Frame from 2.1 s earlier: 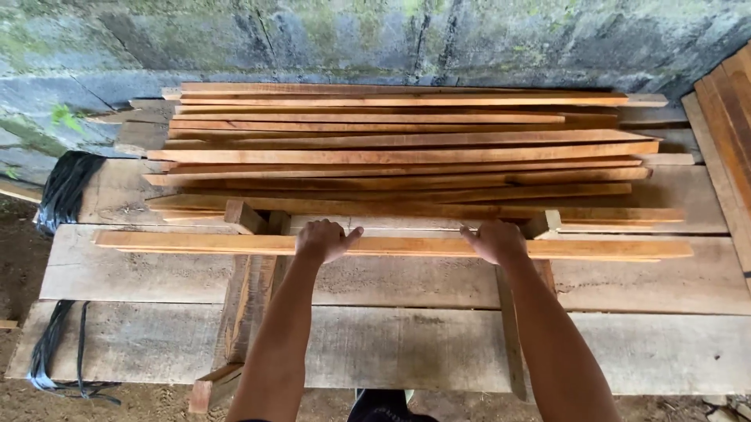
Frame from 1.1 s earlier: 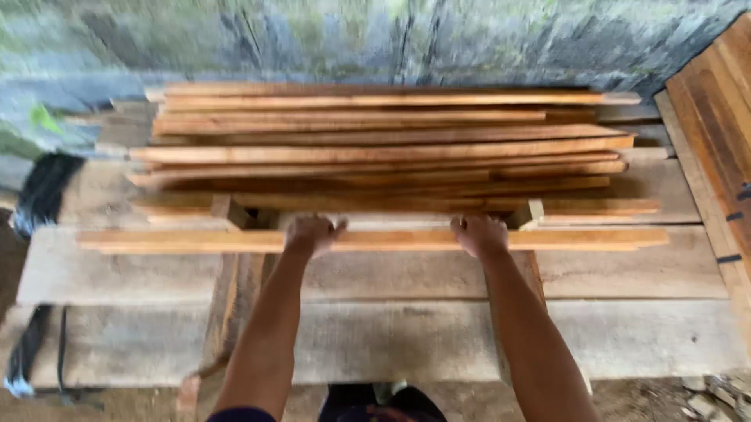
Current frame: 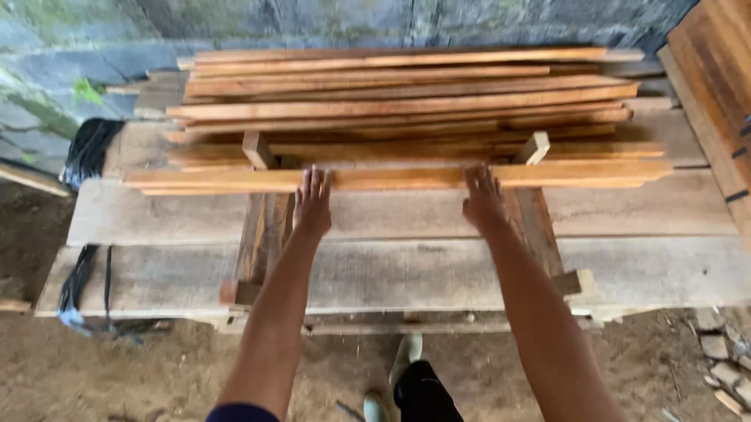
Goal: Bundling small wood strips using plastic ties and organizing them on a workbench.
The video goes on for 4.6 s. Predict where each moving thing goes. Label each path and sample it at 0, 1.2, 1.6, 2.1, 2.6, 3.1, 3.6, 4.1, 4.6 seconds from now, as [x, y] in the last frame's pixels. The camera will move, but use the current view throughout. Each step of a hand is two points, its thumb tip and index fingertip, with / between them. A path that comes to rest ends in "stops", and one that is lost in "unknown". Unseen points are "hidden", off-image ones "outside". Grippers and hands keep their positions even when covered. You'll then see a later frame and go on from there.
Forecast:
light orange wood strip: [399, 177] [400, 210] stops
long wood strip with pointed tip: [408, 91] [408, 91] [408, 91] [408, 91] [413, 106] [407, 106] [403, 125] [401, 205] [399, 237]
left hand: [327, 215]/[327, 174] [331, 158]/[323, 162] [328, 142]/[327, 136] [344, 132]/[335, 125] [353, 141]/[342, 130] [339, 130]/[333, 105] [338, 157]/[316, 139] [331, 227]/[316, 210] [341, 254]/[327, 235]
right hand: [465, 203]/[465, 172] [480, 156]/[488, 163] [473, 130]/[479, 129] [441, 123]/[452, 109] [452, 134]/[462, 126] [474, 131]/[480, 113] [462, 148]/[482, 128] [463, 222]/[476, 205] [452, 252]/[457, 233]

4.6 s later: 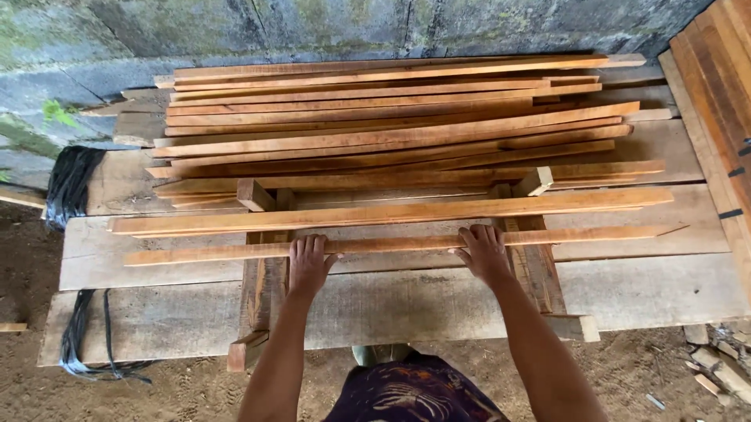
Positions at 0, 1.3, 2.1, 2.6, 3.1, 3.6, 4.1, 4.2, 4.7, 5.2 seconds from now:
long wood strip with pointed tip: [401, 244] [402, 239] [402, 235] [400, 228] [400, 226] [406, 241] stops
left hand: [341, 260]/[326, 241] [325, 247]/[317, 237] [314, 247]/[313, 238] [322, 237]/[322, 232] [355, 230]/[360, 229] [318, 259]/[323, 220] [325, 260]/[324, 220] [333, 256]/[325, 220] [335, 219]/[326, 222] [334, 200]/[329, 197]
right hand: [454, 251]/[459, 232] [458, 242]/[466, 231] [464, 235]/[469, 227] [455, 233]/[461, 223] [446, 232]/[446, 220] [452, 248]/[453, 210] [440, 225]/[449, 217] [440, 224]/[448, 217] [436, 215]/[445, 218] [462, 184]/[465, 186]

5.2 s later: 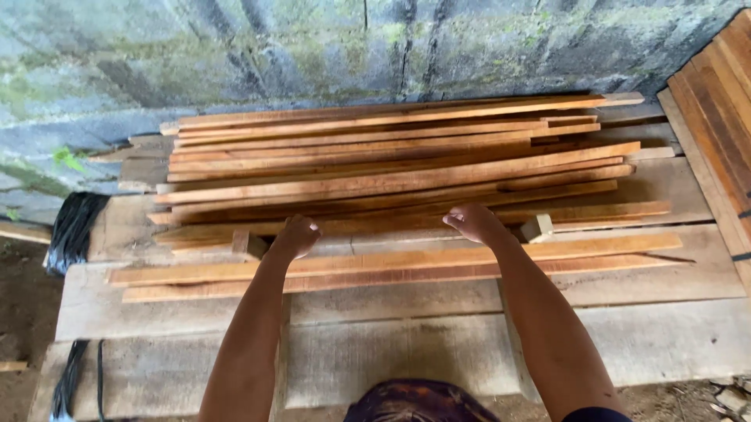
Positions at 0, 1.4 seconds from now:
square-ended wood strip: [360, 136] [371, 124]
left hand: [320, 232]/[315, 228] [310, 161]/[301, 142]
right hand: [445, 219]/[449, 219] [437, 143]/[446, 121]

